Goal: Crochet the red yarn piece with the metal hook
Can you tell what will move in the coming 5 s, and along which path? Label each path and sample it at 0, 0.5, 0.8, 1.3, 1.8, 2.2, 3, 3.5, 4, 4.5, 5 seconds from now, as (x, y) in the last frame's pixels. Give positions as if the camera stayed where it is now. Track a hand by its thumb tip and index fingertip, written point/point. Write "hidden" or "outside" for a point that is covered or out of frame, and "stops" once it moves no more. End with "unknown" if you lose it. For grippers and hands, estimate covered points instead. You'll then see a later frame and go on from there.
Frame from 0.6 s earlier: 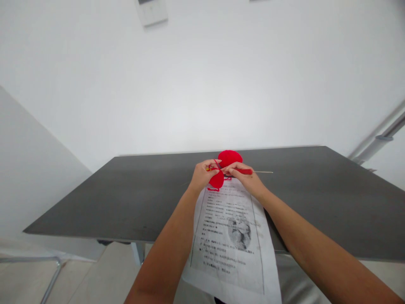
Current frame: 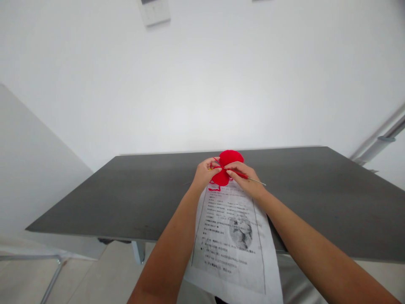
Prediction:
left hand: (223, 169)/(221, 159) (224, 166)/(221, 160) (224, 166)/(222, 162) (225, 167)/(221, 160) (222, 170)/(221, 159) (218, 169)/(217, 158) (219, 173)/(220, 165) (219, 175)/(220, 169) (224, 175)/(224, 168) (226, 176)/(227, 164) (225, 171)/(224, 160)
right hand: (228, 171)/(225, 170) (229, 172)/(223, 169) (228, 173)/(222, 169) (226, 172)/(222, 170) (228, 171)/(225, 171) (228, 171)/(225, 172) (231, 165)/(228, 174) (234, 162)/(229, 171) (238, 157)/(230, 170) (233, 163)/(227, 171) (229, 169)/(225, 170)

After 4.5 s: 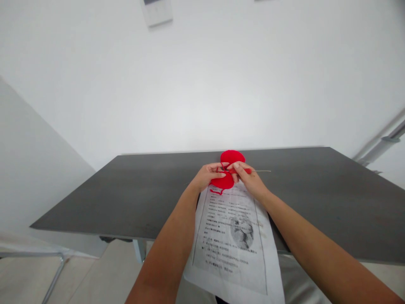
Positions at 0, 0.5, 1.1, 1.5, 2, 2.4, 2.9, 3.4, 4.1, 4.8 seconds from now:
red crocheted piece: (223, 181) (223, 178) (225, 173) (224, 176) (219, 179) (217, 179) (214, 178) (214, 178) (210, 181) (210, 183)
left hand: (227, 176)/(229, 164) (226, 171)/(226, 160) (226, 167)/(225, 160) (226, 171)/(227, 163) (226, 173)/(227, 163) (225, 173)/(226, 162) (223, 172)/(224, 161) (222, 172)/(224, 162) (219, 176)/(224, 167) (218, 179)/(225, 171)
right hand: (235, 163)/(228, 171) (231, 169)/(227, 170) (229, 169)/(226, 166) (232, 168)/(227, 169) (229, 170)/(225, 171) (230, 169)/(225, 169) (235, 163)/(230, 165) (235, 165)/(230, 166) (237, 162)/(232, 168) (238, 162)/(234, 168)

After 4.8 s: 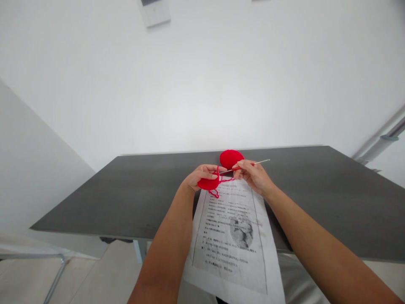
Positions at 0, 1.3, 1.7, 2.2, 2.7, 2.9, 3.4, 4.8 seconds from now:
red crocheted piece: (209, 183) (215, 182) (218, 184) (219, 179) (219, 175) (220, 176) stops
left hand: (218, 178)/(225, 170) (224, 177)/(226, 169) (227, 178)/(228, 172) (226, 176)/(228, 168) (223, 172)/(223, 165) stops
right hand: (237, 162)/(233, 168) (233, 166)/(230, 169) (230, 172)/(228, 172) (228, 173)/(226, 170) (231, 167)/(227, 166) (231, 167)/(227, 166) (233, 167)/(228, 168) (231, 170)/(228, 173)

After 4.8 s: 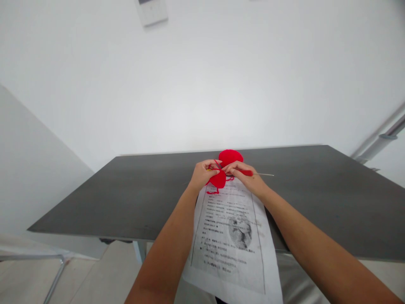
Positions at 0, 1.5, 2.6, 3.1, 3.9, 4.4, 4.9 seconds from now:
metal crochet hook with red grip: (246, 172) (237, 176) (237, 175) (240, 173) (244, 170) (247, 168) (247, 166)
left hand: (220, 172)/(222, 163) (224, 168)/(222, 163) (225, 170)/(222, 162) (220, 170)/(220, 163) (220, 174)/(223, 169) (221, 176)/(222, 173) (224, 176)/(225, 168)
right hand: (230, 170)/(227, 173) (226, 172)/(222, 170) (226, 171)/(224, 172) (228, 169)/(228, 173) (231, 164)/(230, 173) (233, 163)/(233, 173) (237, 158)/(232, 168)

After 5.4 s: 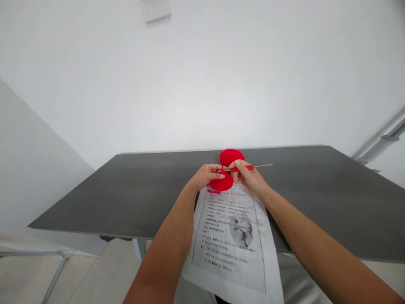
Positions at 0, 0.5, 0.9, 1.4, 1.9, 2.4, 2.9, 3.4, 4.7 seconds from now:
metal crochet hook with red grip: (247, 168) (246, 170) (240, 173) (236, 176) (242, 174) (243, 173) (244, 168) stops
red crocheted piece: (222, 182) (223, 180) (223, 176) (222, 173) (222, 174) (219, 179) (218, 180) (216, 180) (211, 182)
left hand: (227, 178)/(230, 170) (227, 175)/(227, 162) (224, 168)/(220, 156) (224, 167)/(223, 160) (222, 171)/(226, 161) (224, 173)/(227, 163) (225, 176)/(228, 163) (223, 175)/(226, 162) (219, 177)/(227, 167)
right hand: (237, 161)/(231, 169) (233, 164)/(230, 172) (230, 168)/(224, 170) (226, 170)/(221, 169) (231, 168)/(224, 171) (230, 168)/(223, 171) (231, 164)/(230, 171) (232, 165)/(230, 167) (236, 161)/(234, 166)

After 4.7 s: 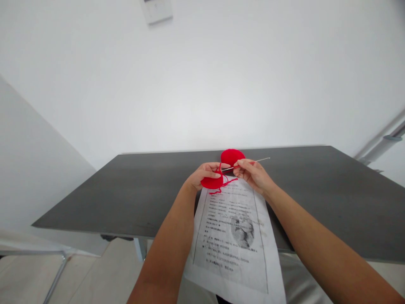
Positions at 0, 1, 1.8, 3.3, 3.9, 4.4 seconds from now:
red crocheted piece: (212, 182) (213, 184) (213, 185) (223, 178) (224, 176) (223, 175)
left hand: (221, 177)/(228, 167) (222, 180)/(228, 172) (222, 180)/(227, 172) (229, 174)/(230, 166) (226, 172)/(228, 164) (224, 171)/(225, 162)
right hand: (238, 161)/(235, 166) (238, 160)/(237, 168) (240, 159)/(240, 170) (231, 166)/(229, 167) (231, 168)/(231, 168) (233, 165)/(231, 165)

